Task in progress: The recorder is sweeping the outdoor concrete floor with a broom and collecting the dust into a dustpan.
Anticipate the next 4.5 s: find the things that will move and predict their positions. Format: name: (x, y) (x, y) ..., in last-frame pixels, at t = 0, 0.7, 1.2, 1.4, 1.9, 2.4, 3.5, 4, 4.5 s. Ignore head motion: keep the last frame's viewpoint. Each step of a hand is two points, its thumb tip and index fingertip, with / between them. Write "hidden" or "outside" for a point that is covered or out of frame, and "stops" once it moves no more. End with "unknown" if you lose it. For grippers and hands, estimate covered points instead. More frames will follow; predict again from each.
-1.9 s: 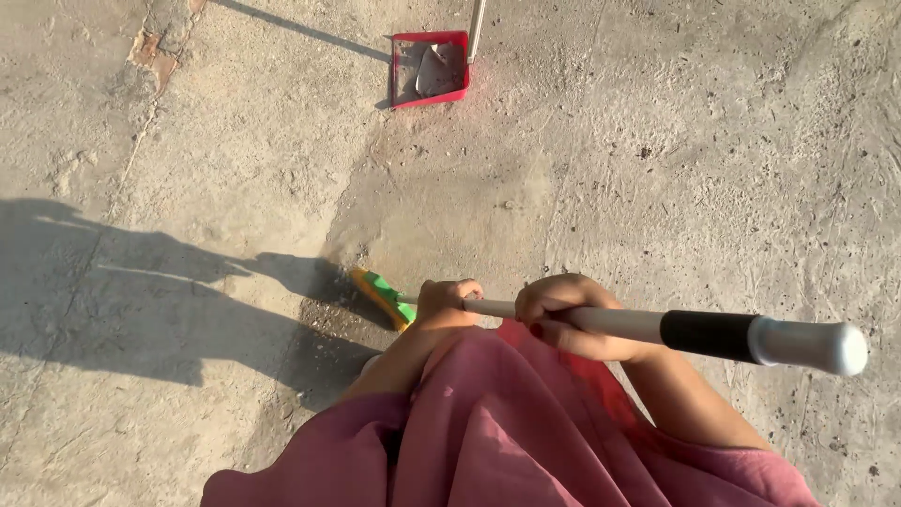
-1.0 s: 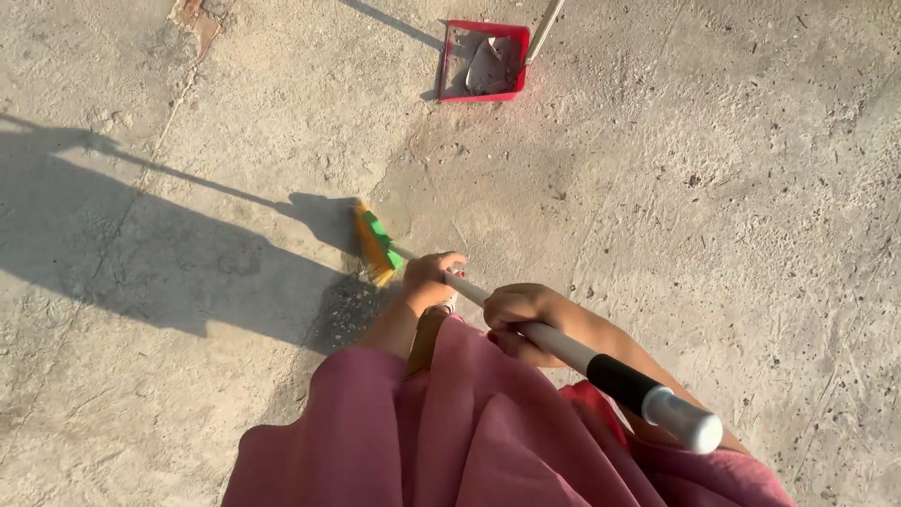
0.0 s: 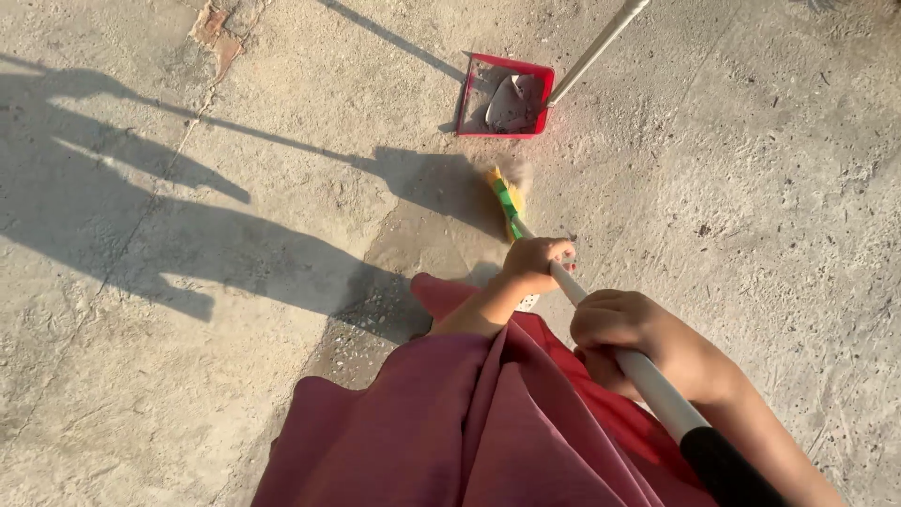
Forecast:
long-handled broom with green and yellow head: (562, 276) (626, 199) (641, 211) (709, 195) (687, 204) (611, 253) (724, 372) (716, 324) (592, 289)
left hand: (569, 266)/(567, 253) (612, 202)/(607, 191) (614, 226)/(617, 212) (685, 202)/(681, 191) (655, 220)/(655, 208) (587, 258)/(584, 253) (694, 362)/(680, 348) (690, 309)/(684, 299) (561, 272)/(558, 257)
right hand: (591, 359)/(602, 354) (709, 262)/(712, 249) (752, 216)/(742, 215) (804, 218)/(808, 211) (783, 224)/(793, 219) (717, 283)/(725, 278) (827, 456)/(858, 467) (768, 413)/(784, 409) (689, 345)/(697, 347)

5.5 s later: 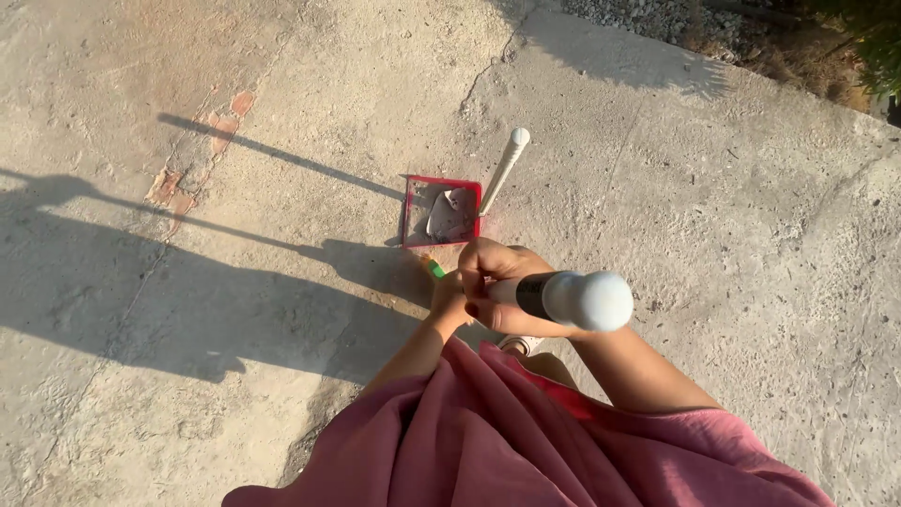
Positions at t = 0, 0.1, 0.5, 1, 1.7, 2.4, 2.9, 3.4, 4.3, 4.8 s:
long-handled broom with green and yellow head: (472, 293) (462, 268) (459, 224) (483, 189) (506, 194) (709, 178) (820, 183) outside outside outside
red dustpan with long white handle: (442, 211) (442, 211) (442, 211) (440, 205) (470, 204) (654, 275) (750, 293) (769, 277) (800, 271) (794, 268)
left hand: (487, 281)/(481, 269) (481, 267)/(473, 257) (472, 227)/(467, 227) (493, 189)/(487, 186) (519, 201)/(512, 206) (732, 195)/(716, 199) (862, 192)/(843, 202) outside outside outside
right hand: (481, 317)/(487, 302) (486, 287)/(478, 251) (501, 186)/(518, 144) (507, 190)/(504, 164) (571, 183)/(580, 174) (809, 262)/(816, 253) outside outside outside outside

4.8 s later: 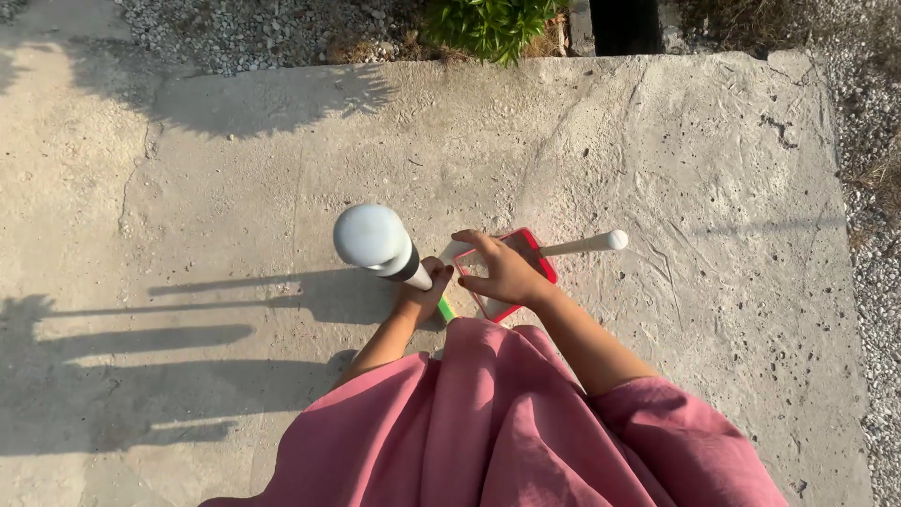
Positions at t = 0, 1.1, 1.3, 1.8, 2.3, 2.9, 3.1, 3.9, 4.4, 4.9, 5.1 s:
long-handled broom with green and yellow head: (420, 277) (76, 389) (43, 365) outside outside outside outside outside outside outside outside
left hand: (450, 270)/(442, 273) (168, 354)/(158, 347) (146, 338)/(136, 330) (40, 354)/(27, 352) outside (2, 422)/(4, 417) outside outside outside outside outside
right hand: (463, 283)/(458, 235) outside outside outside outside outside outside outside outside outside outside

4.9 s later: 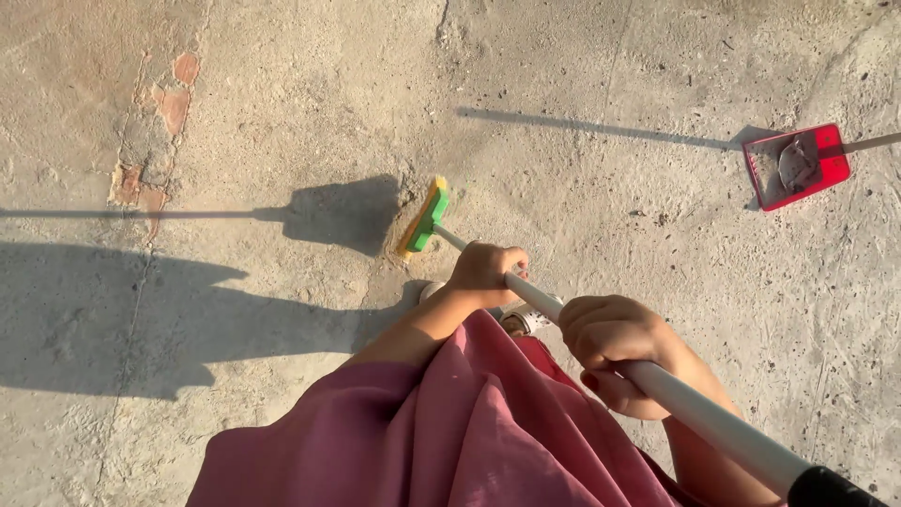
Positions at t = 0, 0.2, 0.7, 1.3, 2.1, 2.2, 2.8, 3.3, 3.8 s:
long-handled broom with green and yellow head: (521, 287) (493, 281) (499, 283) (583, 278) (679, 235) (685, 230) (553, 132) (459, 81) (535, 25)
left hand: (525, 275)/(521, 267) (493, 275)/(500, 259) (497, 272)/(499, 259) (566, 280)/(576, 271) (655, 246)/(659, 240) (664, 238)/(669, 230) (550, 163)/(556, 153) (453, 119)/(447, 116) (540, 78)/(539, 65)
right hand: (596, 373)/(607, 368) (532, 350)/(540, 346) (542, 319)/(567, 322) (660, 307)/(675, 318) (724, 272)/(740, 266) (720, 268)/(734, 260) (569, 130)/(582, 122) (537, 45)/(548, 50) outside

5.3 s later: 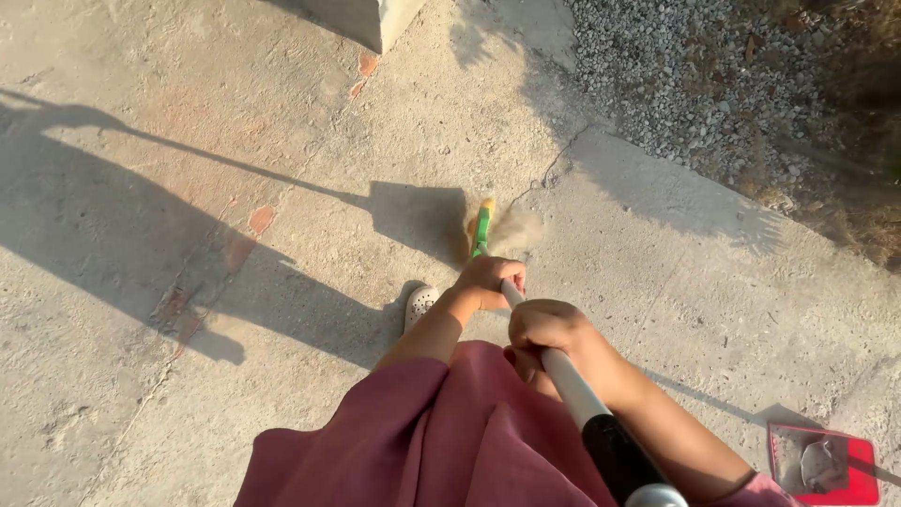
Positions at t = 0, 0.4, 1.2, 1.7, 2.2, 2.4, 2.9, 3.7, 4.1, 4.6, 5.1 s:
long-handled broom with green and yellow head: (511, 292) (421, 234) (417, 211) (522, 229) (545, 268) (620, 293) (570, 312) (582, 321) (585, 217) (586, 155) (532, 90)
left hand: (518, 293)/(515, 286) (432, 249)/(426, 241) (418, 226)/(427, 216) (524, 249)/(516, 238) (538, 276)/(539, 269) (603, 305)/(603, 300) (536, 293)/(534, 280) (558, 299)/(566, 284) (558, 234)/(549, 225) (570, 186)/(577, 178) (511, 129)/(513, 126)
right hand: (520, 359)/(528, 355) (465, 262)/(482, 267) (466, 233)/(475, 242) (566, 270)/(586, 277) (528, 295)/(543, 294) (611, 327)/(634, 328) (607, 303)/(614, 309) (610, 312)/(618, 315) (674, 261)/(677, 247) (611, 154)/(601, 147) (596, 70)/(586, 57)

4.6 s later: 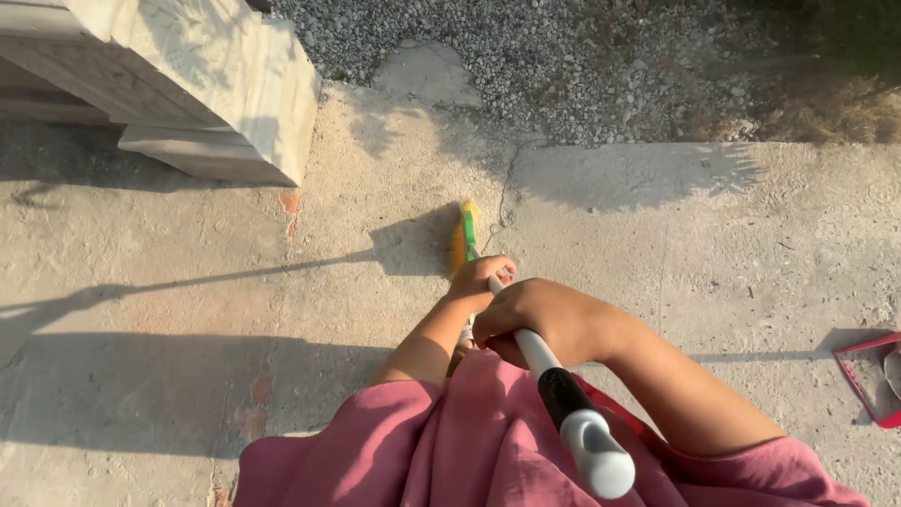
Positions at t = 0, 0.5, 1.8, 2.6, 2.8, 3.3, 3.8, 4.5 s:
long-handled broom with green and yellow head: (497, 286) (419, 243) (541, 59) outside (404, 11) outside outside outside
left hand: (507, 283)/(510, 271) (429, 251)/(428, 247) (537, 110)/(535, 97) (522, 58)/(520, 57) (414, 56)/(407, 57) (410, 21)/(404, 17) (380, 30)/(375, 16) outside
right hand: (500, 349)/(487, 346) (450, 264)/(434, 260) outside outside outside outside outside outside

